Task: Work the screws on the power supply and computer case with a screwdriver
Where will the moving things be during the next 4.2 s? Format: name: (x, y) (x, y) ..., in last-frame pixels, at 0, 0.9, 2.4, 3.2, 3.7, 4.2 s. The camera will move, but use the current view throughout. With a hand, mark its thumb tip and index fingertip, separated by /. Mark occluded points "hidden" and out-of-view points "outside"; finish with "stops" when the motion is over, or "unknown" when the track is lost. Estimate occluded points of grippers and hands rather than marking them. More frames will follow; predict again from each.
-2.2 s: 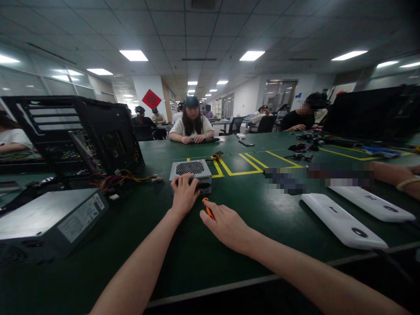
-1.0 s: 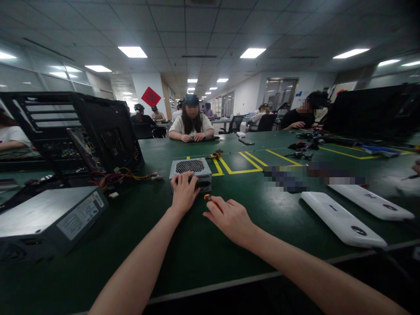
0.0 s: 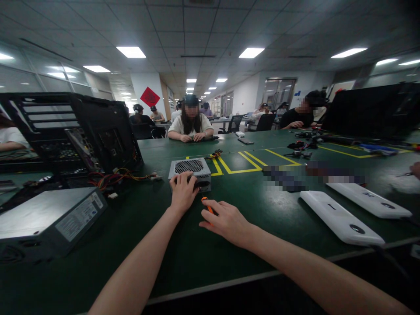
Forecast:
left hand: (196, 187)/(196, 182) (201, 190)/(204, 196) (203, 195)/(207, 189) (203, 193)/(207, 188) (202, 190)/(206, 188) (202, 188)/(205, 188)
right hand: (204, 224)/(205, 216) (202, 230)/(200, 213) (209, 216)/(206, 214) (204, 217)/(206, 211) (209, 214)/(206, 211) (206, 220)/(201, 214)

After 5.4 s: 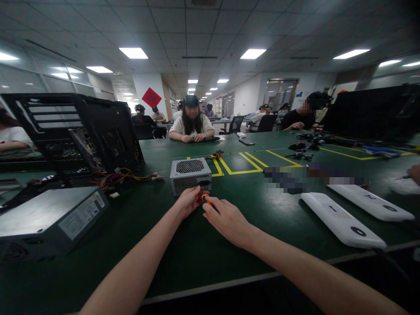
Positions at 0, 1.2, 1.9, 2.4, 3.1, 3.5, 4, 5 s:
orange and black screwdriver: (208, 201) (208, 213) (204, 216) (204, 216) (204, 215) (209, 210) (207, 205) (209, 213)
left hand: (202, 188)/(205, 189) (207, 193)/(204, 179) stops
right hand: (208, 214)/(204, 208) (205, 238)/(205, 229) (202, 244)/(195, 224) (203, 243)/(198, 220) (202, 245)/(200, 224) (207, 231)/(203, 221) (209, 219)/(207, 215) (210, 222)/(206, 219)

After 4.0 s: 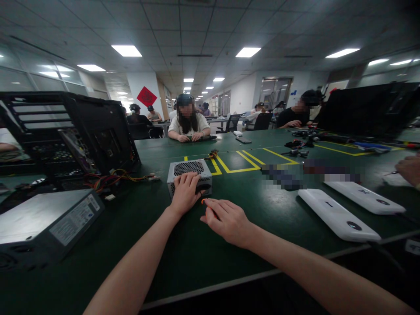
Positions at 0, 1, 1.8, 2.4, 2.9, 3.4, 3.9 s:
orange and black screwdriver: (205, 205) (208, 213) (207, 212) (210, 205) (213, 204) (224, 199) (223, 199)
right hand: (208, 219)/(206, 215) (209, 222)/(204, 220) (208, 225)/(203, 218) (210, 220)/(206, 215) (217, 217)/(214, 215) (229, 211)/(226, 210) (227, 211)/(225, 210)

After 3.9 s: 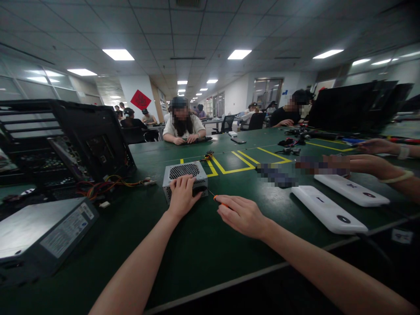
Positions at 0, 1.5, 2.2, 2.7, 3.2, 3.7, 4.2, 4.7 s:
right hand: (222, 212)/(220, 211) (218, 218)/(220, 211) (220, 223)/(215, 214) (218, 218)/(221, 213) (222, 213)/(223, 208) (224, 213)/(223, 212) (224, 216)/(222, 207) (220, 213)/(228, 210)

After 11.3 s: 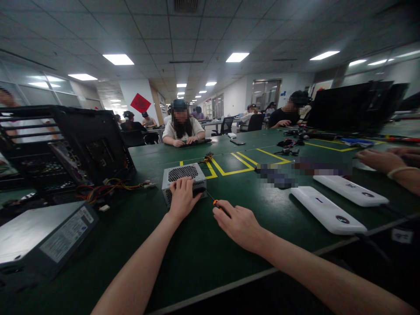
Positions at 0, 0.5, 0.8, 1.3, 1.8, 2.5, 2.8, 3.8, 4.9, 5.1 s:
orange and black screwdriver: (219, 206) (220, 205) (218, 203) (219, 206) (220, 208) (216, 211) (208, 209) (197, 207) (201, 210) (202, 210)
right hand: (220, 217)/(214, 211) (223, 214)/(217, 211) (223, 214)/(215, 206) (221, 215)/(219, 205) (222, 217)/(223, 211) (220, 221)/(217, 213) (213, 219)/(209, 211) (197, 221)/(191, 211) (204, 220)/(198, 217) (204, 220)/(201, 220)

